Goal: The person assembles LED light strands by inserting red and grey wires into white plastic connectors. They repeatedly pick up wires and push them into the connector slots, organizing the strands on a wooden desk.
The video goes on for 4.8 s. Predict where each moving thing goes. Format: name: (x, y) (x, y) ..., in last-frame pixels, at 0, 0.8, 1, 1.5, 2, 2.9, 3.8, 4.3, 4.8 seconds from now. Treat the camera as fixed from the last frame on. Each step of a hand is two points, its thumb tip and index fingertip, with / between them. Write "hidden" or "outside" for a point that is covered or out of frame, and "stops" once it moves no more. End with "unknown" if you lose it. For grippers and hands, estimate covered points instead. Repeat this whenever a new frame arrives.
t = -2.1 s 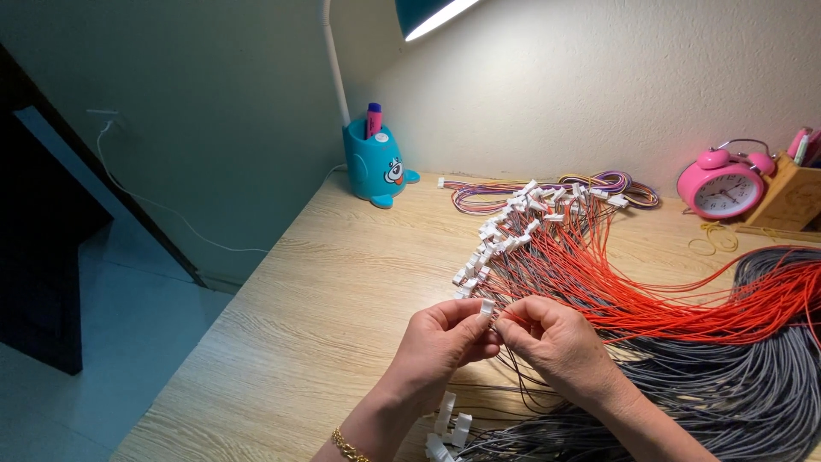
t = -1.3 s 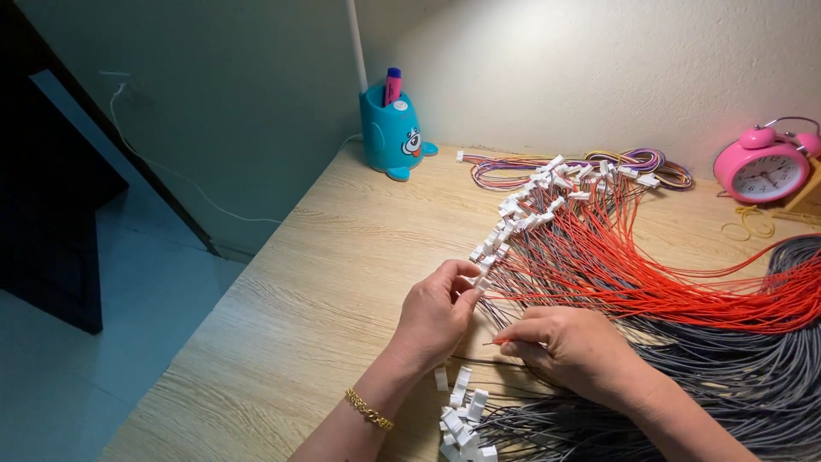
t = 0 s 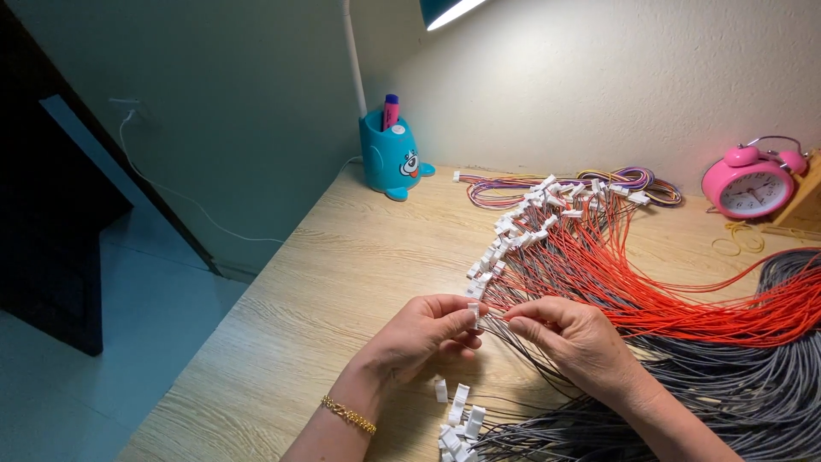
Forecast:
left hand: (478, 315)/(489, 313) (482, 315)/(496, 313) (483, 317)/(495, 315) (483, 318)/(495, 315) (485, 319)/(497, 316) (492, 317)/(501, 314) (476, 317)/(481, 302) (473, 317)/(478, 311) (465, 324)/(470, 331)
right hand: (512, 328)/(505, 323) (511, 330)/(516, 347) (512, 329)/(517, 346) (511, 327)/(518, 344) (512, 328)/(521, 347) (507, 327)/(509, 338) (514, 373)/(522, 378) (522, 348)/(525, 355) (627, 304)/(615, 298)

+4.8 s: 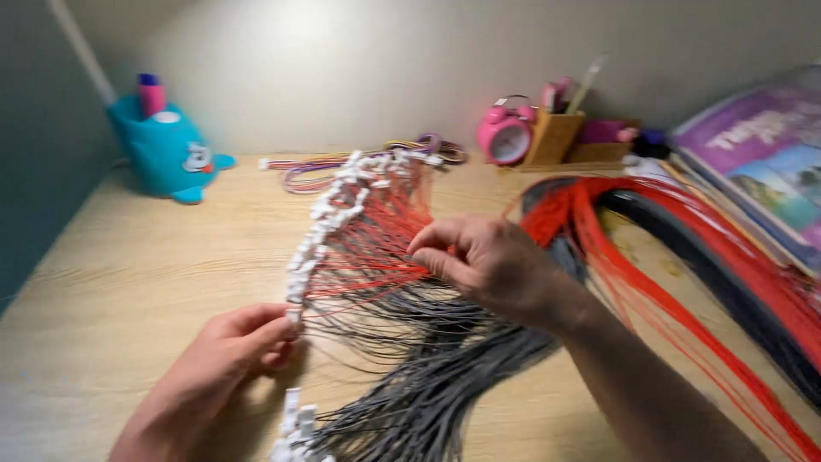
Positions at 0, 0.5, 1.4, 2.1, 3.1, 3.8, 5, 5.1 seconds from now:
white connector with grey wires: hidden (280, 324) (282, 332) hidden hidden (289, 359) stops
small bunch of red wires: hidden outside outside outside outside outside (474, 274) (447, 278)
left hand: (295, 323)/(302, 328) (276, 329)/(287, 319) (272, 334)/(281, 318) unknown
right hand: (418, 260)/(411, 258) outside (688, 450)/outside outside outside outside/(772, 459) (490, 288)/(476, 278) (452, 290)/(434, 285)

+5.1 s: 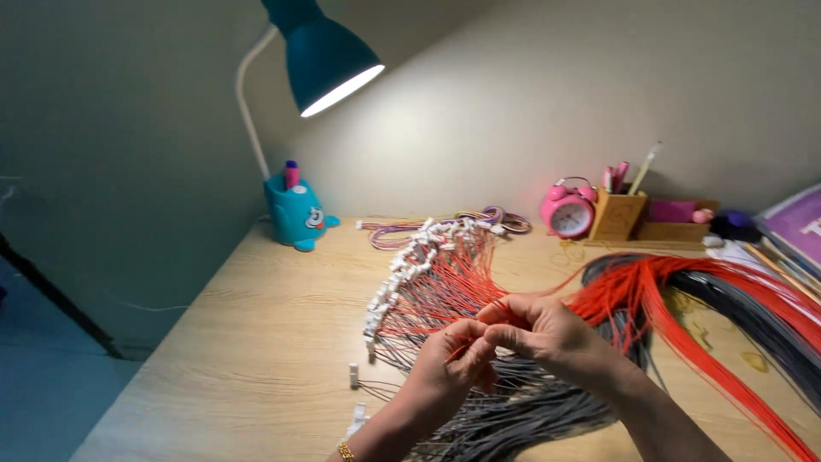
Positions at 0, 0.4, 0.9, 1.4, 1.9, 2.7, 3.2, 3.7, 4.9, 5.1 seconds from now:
white connector with grey wires: (354, 376) hidden hidden hidden (352, 371) (391, 351) (394, 349) (386, 324) (390, 332) (391, 333)
small bunch of red wires: (490, 327) (446, 321) (420, 338) (411, 341) (426, 331) (417, 337) (419, 331) (426, 335) (433, 338) (433, 338)
left hand: (497, 337)/(493, 350) (433, 328)/(435, 325) (383, 302)/(412, 287) (359, 289)/(400, 282) (360, 384)/(359, 366) (400, 338)/(406, 342) (402, 337)/(404, 339) (387, 324)/(396, 324) (393, 333)/(399, 331) (393, 333)/(401, 332)
right hand: (488, 334)/(476, 329) (440, 331)/(448, 344) (414, 343)/(421, 355) (408, 348)/(403, 354) (423, 338)/(424, 346) (416, 342)/(416, 351) (418, 336)/(418, 345) (419, 343)/(425, 348) (419, 344)/(426, 355) (419, 344)/(427, 355)

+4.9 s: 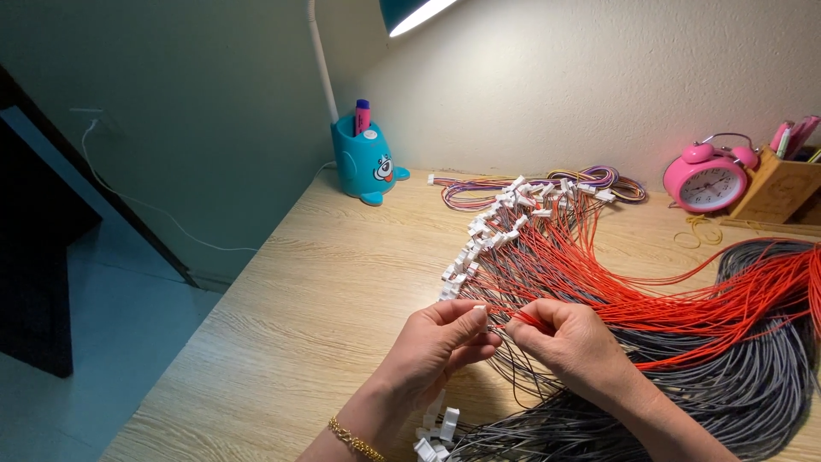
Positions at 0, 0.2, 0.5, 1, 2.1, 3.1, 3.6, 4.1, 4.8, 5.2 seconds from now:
white connector with grey wires: (480, 312) (480, 313) (480, 314) (482, 313) (458, 304) hidden hidden hidden hidden hidden
small bunch of red wires: (522, 320) (523, 320) (524, 320) (521, 322) (501, 327) (513, 308) (531, 379) (536, 397) (534, 379) (539, 369)
left hand: (484, 313)/(488, 311) (483, 313)/(490, 311) (484, 314)/(488, 313) (490, 315)/(492, 313) (469, 313)/(470, 298) (458, 440)/(466, 430) (471, 435)/(472, 430) outside/(489, 448) (492, 459)/(492, 425) (491, 406)/(501, 401)
right hand: (509, 327)/(517, 341) (509, 327)/(518, 341) (510, 330)/(519, 343) (507, 330)/(512, 343) (501, 338)/(489, 324) (512, 316)/(515, 311) (533, 398)/(533, 391) (544, 412)/(555, 404) (544, 381)/(543, 377) (544, 382)/(544, 374)

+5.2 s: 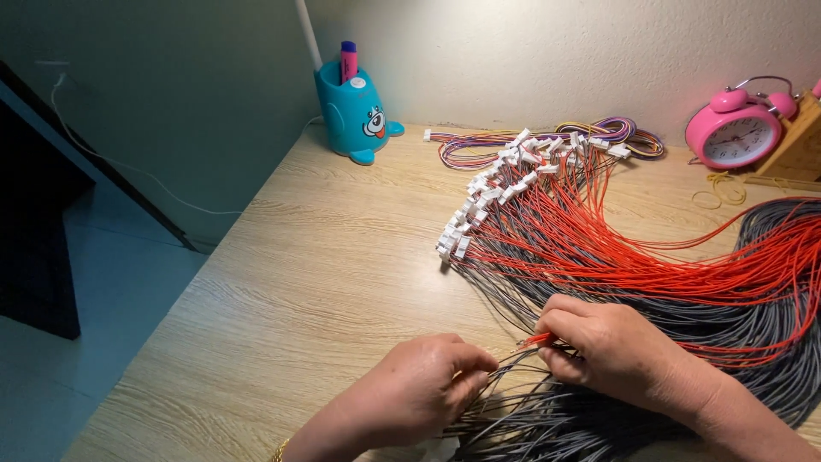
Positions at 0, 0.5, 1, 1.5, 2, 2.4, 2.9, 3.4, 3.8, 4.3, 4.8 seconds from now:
white connector with grey wires: hidden hidden (446, 415) (427, 339) (437, 302) (459, 266) (465, 267) (472, 277) (469, 277) (472, 277) (476, 278)
small bunch of red wires: (540, 339) (540, 341) (521, 352) (537, 314) (550, 301) (555, 249) (521, 271) (514, 272) (513, 273) (510, 280) (505, 288)
left hand: (487, 379)/(498, 373) (443, 389)/(453, 369) (455, 420)/(464, 403) (460, 440)/(462, 408) (448, 315)/(451, 283) (469, 271)/(464, 264) (471, 269)/(476, 272) (471, 273)/(477, 284) (470, 272)/(475, 286) (472, 275)/(475, 286) (477, 278)/(481, 288)
right hand: (545, 352)/(544, 344) (532, 362)/(533, 357) (517, 377)/(524, 372) (524, 330)/(531, 339) (536, 308)/(539, 320) (556, 264)/(549, 258) (504, 280)/(509, 284) (502, 282)/(504, 287) (502, 283)/(508, 287) (498, 291)/(505, 290) (495, 296)/(498, 292)

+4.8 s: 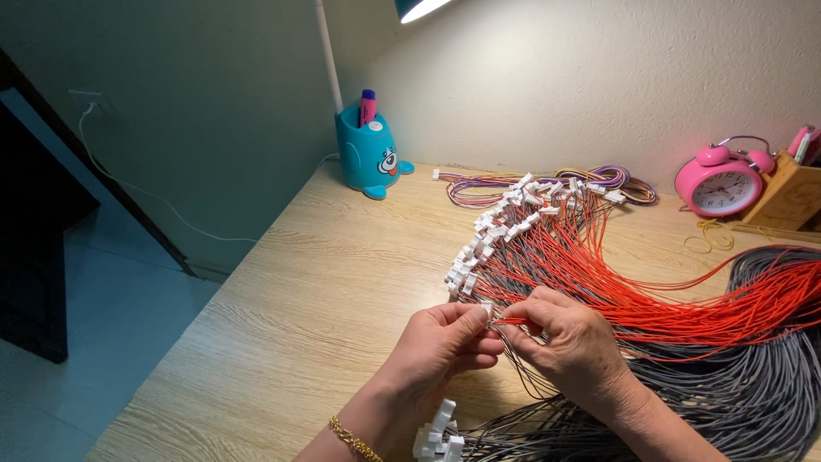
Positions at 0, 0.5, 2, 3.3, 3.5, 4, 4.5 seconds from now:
white connector with grey wires: (486, 312) (458, 292) (457, 308) (457, 308) (457, 308) hidden hidden
white connector with grey wires: hidden hidden (450, 447) (458, 424) (448, 338) (446, 307) (471, 317)
small bunch of red wires: (513, 322) (521, 371) (514, 386) (506, 373) (517, 342) (518, 305) (501, 325)
left hand: (487, 312)/(490, 321) (461, 294)/(464, 299) (454, 406)/(462, 401) (450, 393)/(459, 386) (451, 398)/(459, 395) (452, 319)/(462, 309) (475, 323)/(479, 310)
right hand: (504, 329)/(506, 326) (523, 379)/(516, 381) (508, 406)/(513, 406) (492, 390)/(497, 398) (500, 354)/(511, 371) (523, 317)/(515, 318) (497, 334)/(497, 338)

